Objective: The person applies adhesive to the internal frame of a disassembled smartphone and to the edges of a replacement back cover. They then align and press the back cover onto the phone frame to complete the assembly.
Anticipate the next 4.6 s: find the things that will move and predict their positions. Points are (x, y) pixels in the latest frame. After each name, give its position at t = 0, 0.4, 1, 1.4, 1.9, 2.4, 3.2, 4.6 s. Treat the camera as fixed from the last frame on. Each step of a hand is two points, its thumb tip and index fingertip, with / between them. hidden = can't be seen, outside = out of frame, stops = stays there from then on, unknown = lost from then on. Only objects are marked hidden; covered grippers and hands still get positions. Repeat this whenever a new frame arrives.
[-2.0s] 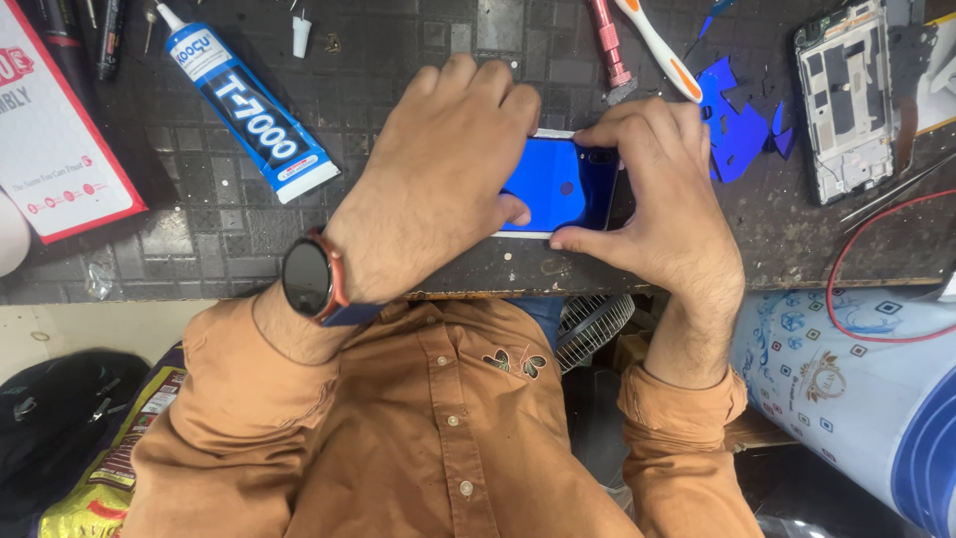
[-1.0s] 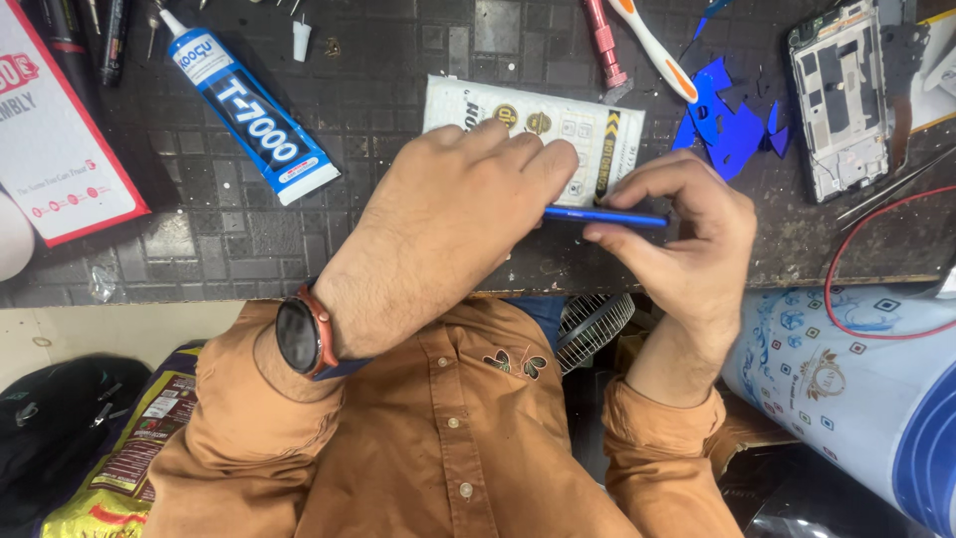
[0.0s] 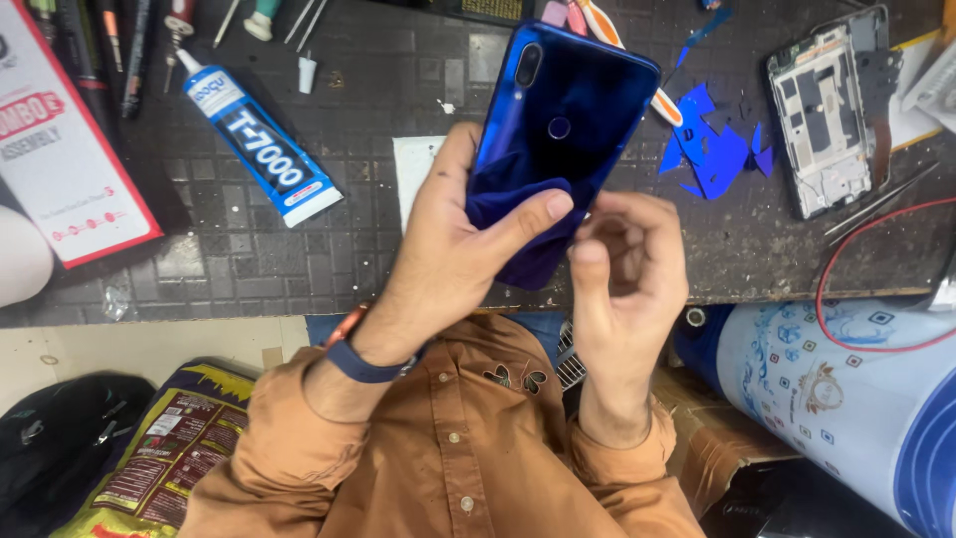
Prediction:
blue smartphone: (550, 154) (513, 244) (487, 325) (482, 333) (474, 310) (467, 273) (492, 270) (528, 291)
left hand: (561, 203)/(531, 152) (553, 272)/(554, 218) (513, 348)/(475, 296) (499, 357)/(451, 296) (502, 331)/(462, 267) (514, 273)/(493, 203) (482, 262)/(519, 191) (521, 314)/(563, 222)
right hand: (575, 236)/(599, 211) (588, 273)/(598, 262) (546, 362)/(569, 325) (568, 381)/(572, 347) (636, 390)/(588, 325) (601, 337)/(574, 303) (533, 325)/(561, 286) (549, 337)/(539, 266)

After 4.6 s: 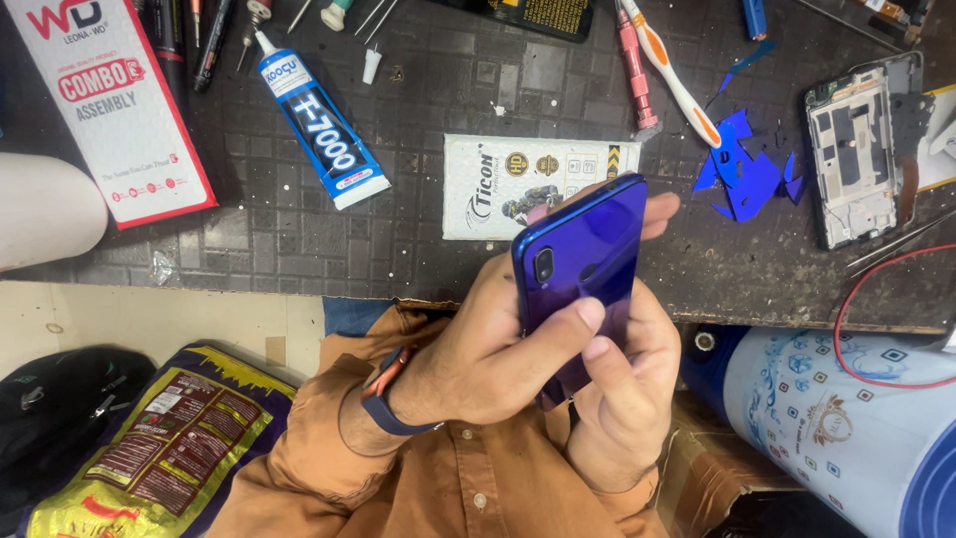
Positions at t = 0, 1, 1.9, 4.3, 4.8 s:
blue smartphone: (578, 284) (623, 295) (522, 232) (565, 380) (571, 391)
left hand: (578, 301)/(626, 217) (547, 307)/(542, 178) (515, 232)/(556, 170) (551, 389)/(624, 340) (551, 408)/(622, 356)
right hand: (591, 332)/(581, 266) (609, 334)/(642, 281) (507, 336)/(521, 288) outside outside

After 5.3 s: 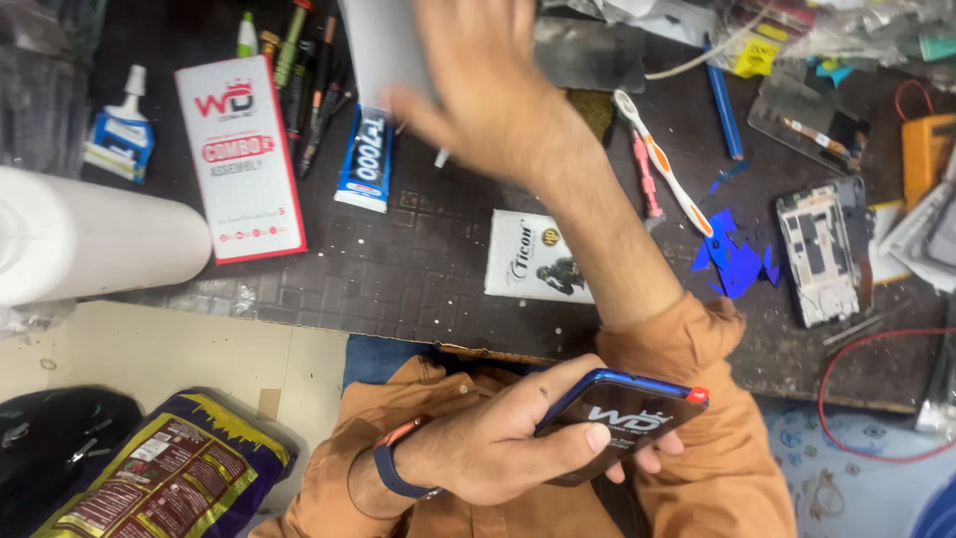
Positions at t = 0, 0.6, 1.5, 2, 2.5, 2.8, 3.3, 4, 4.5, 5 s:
blue smartphone: (615, 424) (612, 468) (585, 359) (581, 337) (579, 332) (577, 329) (579, 327) (578, 318) (571, 321) (682, 392)
light grey rectangular sheet: (387, 48) (469, 130) stops
left hand: (602, 437)/(654, 412) (607, 475)/(665, 443) (589, 329)/(632, 317) (585, 304)/(626, 293) (581, 298)/(620, 288) (581, 296)/(621, 286) (585, 292)/(623, 279) (582, 286)/(625, 264) (587, 302)/(630, 276) (585, 371)/(585, 289)
right hand: (401, 83)/outside (570, 352)/(579, 334) (672, 326)/(673, 319) (671, 310)/(669, 302) (667, 306)/(663, 300) (664, 306)/(660, 300) (665, 306)/(661, 299) (665, 318)/(665, 310) (576, 379)/(583, 352) (748, 436)/(752, 397)

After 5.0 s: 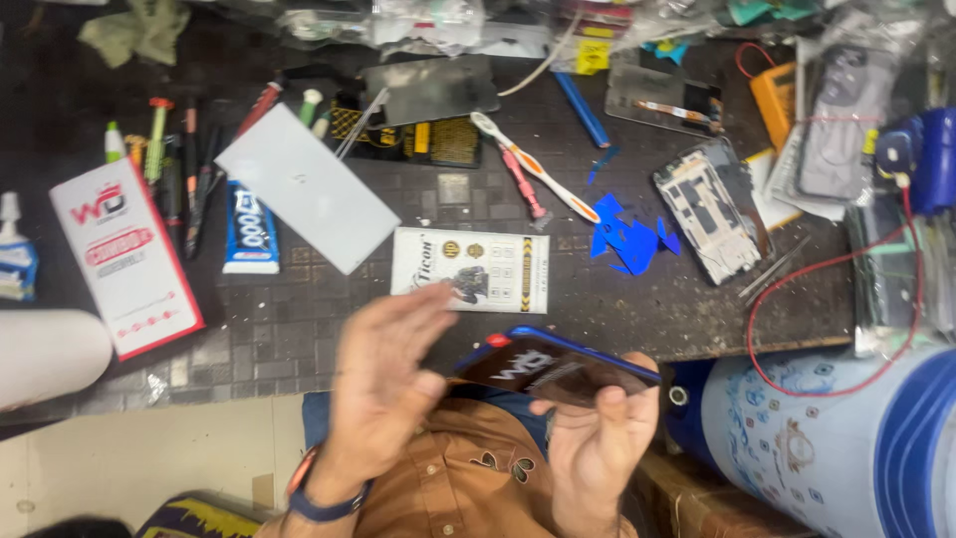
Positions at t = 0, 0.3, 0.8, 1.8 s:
blue smartphone: (556, 369) (618, 403) (574, 412) (464, 373)
left hand: (431, 366)/(415, 297) (138, 407)/(158, 369) (112, 431)/(228, 466) (493, 402)/(500, 317)
right hand: (614, 391)/(617, 357) (668, 423)/(677, 394) (637, 419)/(640, 382) (527, 379)/(503, 336)

